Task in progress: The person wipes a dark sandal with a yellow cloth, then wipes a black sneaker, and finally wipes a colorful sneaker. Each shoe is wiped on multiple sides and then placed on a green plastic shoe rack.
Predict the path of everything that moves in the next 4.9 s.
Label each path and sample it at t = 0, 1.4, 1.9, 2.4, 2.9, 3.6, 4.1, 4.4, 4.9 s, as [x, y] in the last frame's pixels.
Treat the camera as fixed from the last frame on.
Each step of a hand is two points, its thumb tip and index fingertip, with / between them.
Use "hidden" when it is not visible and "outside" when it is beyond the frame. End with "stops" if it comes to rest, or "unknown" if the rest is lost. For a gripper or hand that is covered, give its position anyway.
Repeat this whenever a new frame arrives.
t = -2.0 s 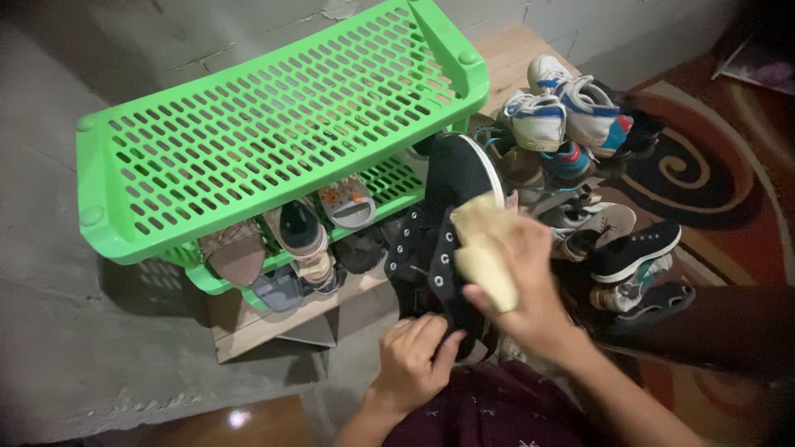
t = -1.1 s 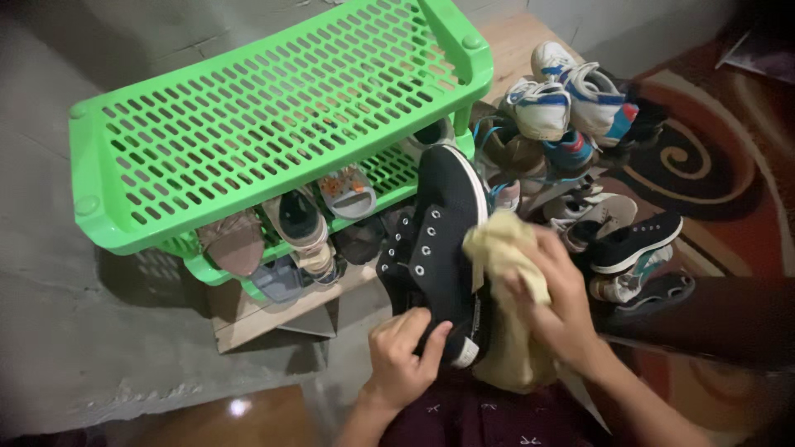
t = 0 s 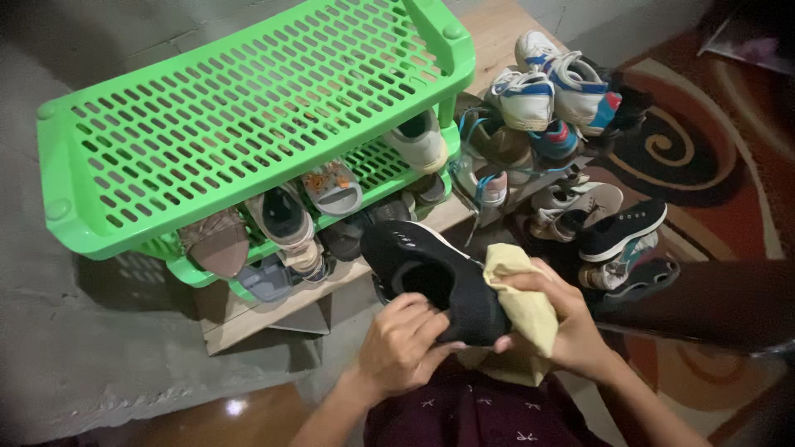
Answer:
black sneaker with white sole: [432, 279] [431, 283] [434, 284] [433, 282] [419, 284] [421, 288] [402, 290] [412, 257] [430, 307]
yellow cloth: [522, 304] [484, 234] [504, 238] [496, 252] [476, 278] [486, 269] [461, 312] [459, 282] [488, 304]
left hand: [467, 345]/[450, 320] [447, 303]/[425, 308] [432, 286]/[420, 290] [436, 289]/[425, 291] [405, 283]/[405, 279] [406, 285]/[408, 277] [378, 287]/[380, 278] [403, 277]/[396, 262] [402, 334]/[363, 246]
right hand: [497, 346]/[504, 288] [471, 254]/[475, 210] [498, 252]/[492, 212] [487, 279]/[486, 243] [475, 301]/[471, 265] [486, 291]/[480, 251] [464, 339]/[446, 305] [438, 329]/[449, 258] [499, 347]/[460, 295]

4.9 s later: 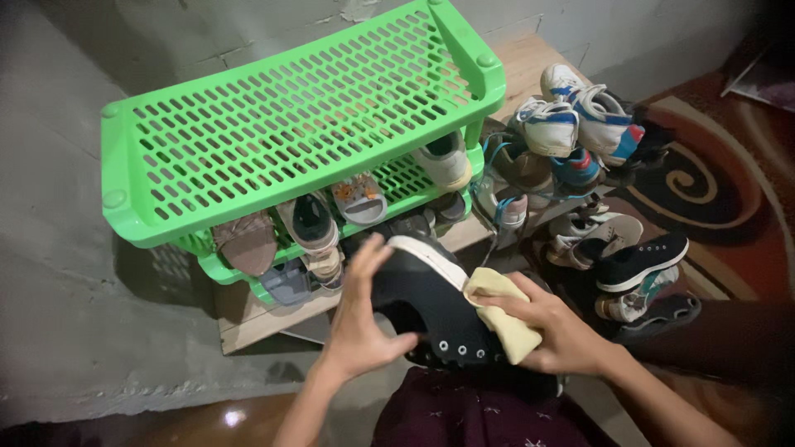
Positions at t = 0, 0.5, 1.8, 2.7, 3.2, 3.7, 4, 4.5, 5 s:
black sneaker with white sole: [445, 313] [460, 338] [439, 294] [447, 313] [433, 300] [470, 308] [473, 323] [454, 331] [455, 344]
yellow cloth: [502, 313] [501, 312] [475, 299] [505, 266] [553, 259] [567, 252] [522, 250] [478, 304] [480, 267]
left hand: [416, 337]/[385, 247] [414, 355]/[425, 291] [433, 335]/[404, 281] [418, 355]/[382, 298] [393, 346]/[364, 301] [440, 384]/[422, 301] [479, 357]/[434, 276] [462, 351]/[408, 291] [463, 366]/[405, 299]
right hand: [511, 357]/[475, 302] [521, 353]/[467, 303] [482, 338]/[483, 307] [521, 283]/[504, 267] [542, 288]/[543, 259] [553, 268]/[555, 235] [521, 278]/[520, 247] [499, 325]/[482, 306] [485, 291]/[479, 280]

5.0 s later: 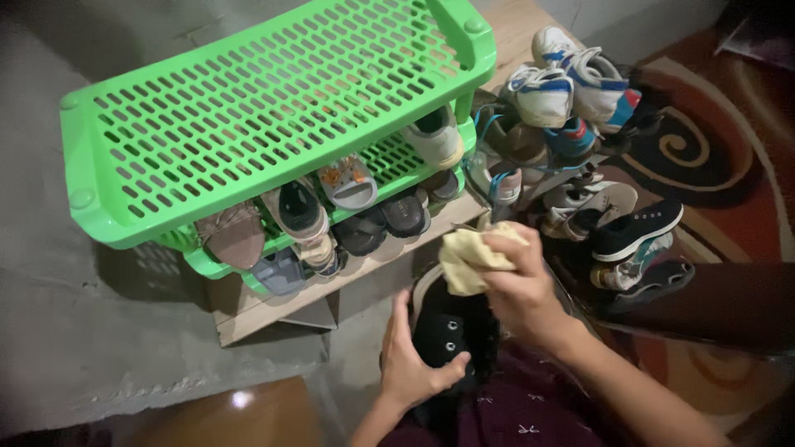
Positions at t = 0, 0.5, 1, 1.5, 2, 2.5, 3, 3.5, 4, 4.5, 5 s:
black sneaker with white sole: [452, 335] [443, 316] [447, 310] [446, 309] [437, 310] [434, 284] [444, 300] [440, 308] [386, 273] [418, 266] [456, 217]
yellow cloth: [476, 258] [472, 241] [482, 238] [491, 277] [478, 292] [469, 290] [482, 252] [467, 276] [465, 295] [483, 248] [575, 235]
left hand: [461, 358]/[400, 291] [438, 342]/[403, 277] [435, 334]/[412, 267] [431, 329]/[405, 270] [431, 339]/[401, 279] [428, 309]/[404, 268] [440, 318]/[402, 268] [436, 332]/[411, 278] [376, 299]/[386, 272] [404, 282]/[424, 253] [446, 226]/[456, 201]
right hand: [482, 282]/[475, 272] [481, 286]/[476, 259] [487, 276]/[493, 233] [508, 298]/[500, 282] [494, 328]/[481, 306] [468, 342]/[452, 324] [494, 277]/[475, 230] [500, 319]/[457, 311] [491, 328]/[456, 311] [508, 286]/[478, 265] [560, 272]/[563, 258]

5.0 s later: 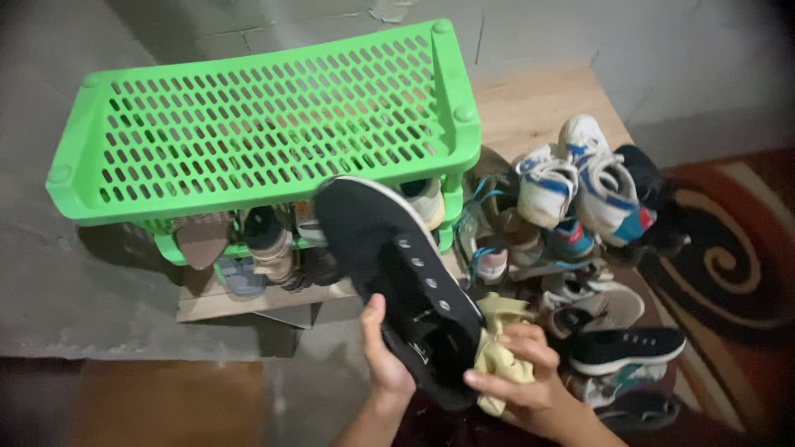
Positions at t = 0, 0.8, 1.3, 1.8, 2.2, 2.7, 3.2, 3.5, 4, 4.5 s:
black sneaker with white sole: [400, 286] [410, 99] [391, 92] stops
black sneaker with white sole: [625, 349] [625, 349] [625, 349] [625, 349] [625, 349] [592, 327] [595, 342] [608, 332] [495, 314] [412, 327]
yellow cloth: [501, 354] [472, 171] [426, 133] [504, 198] [595, 324] [591, 346] [591, 373] [612, 383] [533, 377] [458, 309]
left hand: [372, 299]/[400, 272] [395, 212]/[377, 155] [363, 200]/[353, 148] unknown
right hand: [475, 384]/[471, 378] [414, 204]/[445, 161] [378, 161]/[402, 113] [472, 221]/[506, 190] [603, 316]/[628, 296] [577, 324]/[624, 338] [602, 348]/[631, 353] [613, 366]/[645, 355] [520, 372]/[555, 347] [429, 350]/[428, 320]

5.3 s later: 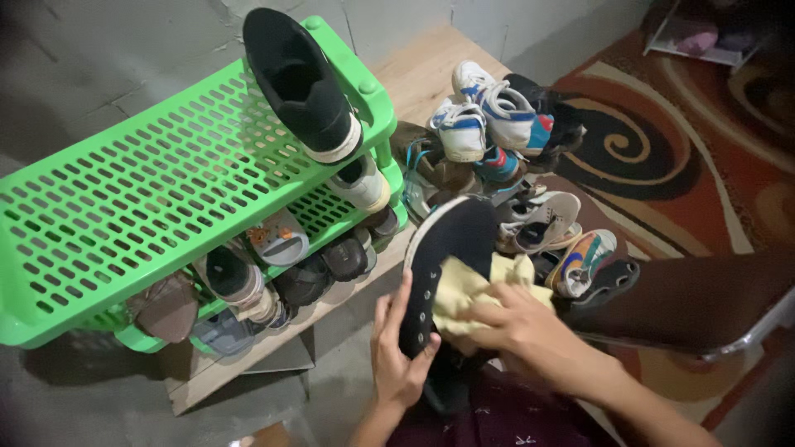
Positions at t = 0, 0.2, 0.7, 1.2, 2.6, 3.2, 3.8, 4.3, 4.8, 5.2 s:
black sneaker with white sole: [447, 296] [473, 306] [473, 295] [467, 298] [455, 308] [433, 286] [440, 297] [410, 295] [421, 295] [422, 326]
yellow cloth: [478, 296] [555, 268] [571, 279] [557, 268] [519, 237] [506, 277] [511, 295] [505, 338] [508, 304] [504, 303]
left hand: [444, 332]/[404, 271] [449, 342]/[421, 274] [432, 327]/[436, 295] [428, 328]/[446, 305] [410, 333]/[446, 306] [388, 319]/[424, 288] [402, 328]/[438, 302] [383, 322]/[409, 293] [434, 334]/[376, 303] [448, 372]/[426, 329]
right hand: [504, 338]/[461, 321] [573, 287]/[538, 250] [559, 258]/[557, 217] [565, 262]/[563, 230] [524, 271]/[524, 226] [516, 293]/[504, 259] [525, 313]/[506, 277] [515, 381]/[500, 345] [491, 367]/[496, 298] [493, 379]/[483, 300]

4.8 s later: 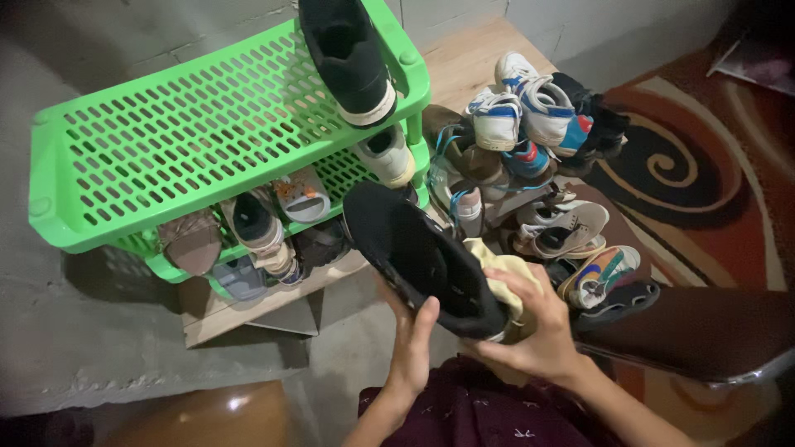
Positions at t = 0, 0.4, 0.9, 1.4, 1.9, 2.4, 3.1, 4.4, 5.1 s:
black sneaker with white sole: [422, 263] [419, 291] [428, 307] [429, 313] [434, 303] [416, 297] [417, 292] [409, 286] [431, 344]
yellow cloth: [504, 281] [501, 279] [484, 242] [468, 272] [484, 233] [464, 309] [454, 285] [468, 285] [453, 305]
left hand: [429, 300]/[379, 267] [436, 337]/[422, 293] [453, 318]/[433, 307] [453, 320]/[434, 312] [428, 280]/[418, 271] [406, 278]/[399, 259] [407, 288]/[398, 269] [386, 289]/[377, 274] [439, 357]/[426, 284]
right hand: [478, 340]/[493, 271] [479, 350]/[481, 273] [501, 289]/[492, 246] [496, 304]/[478, 274] [496, 259]/[487, 224] [481, 322]/[455, 296] [478, 313]/[449, 296] [460, 331]/[463, 277] [471, 337]/[444, 320]

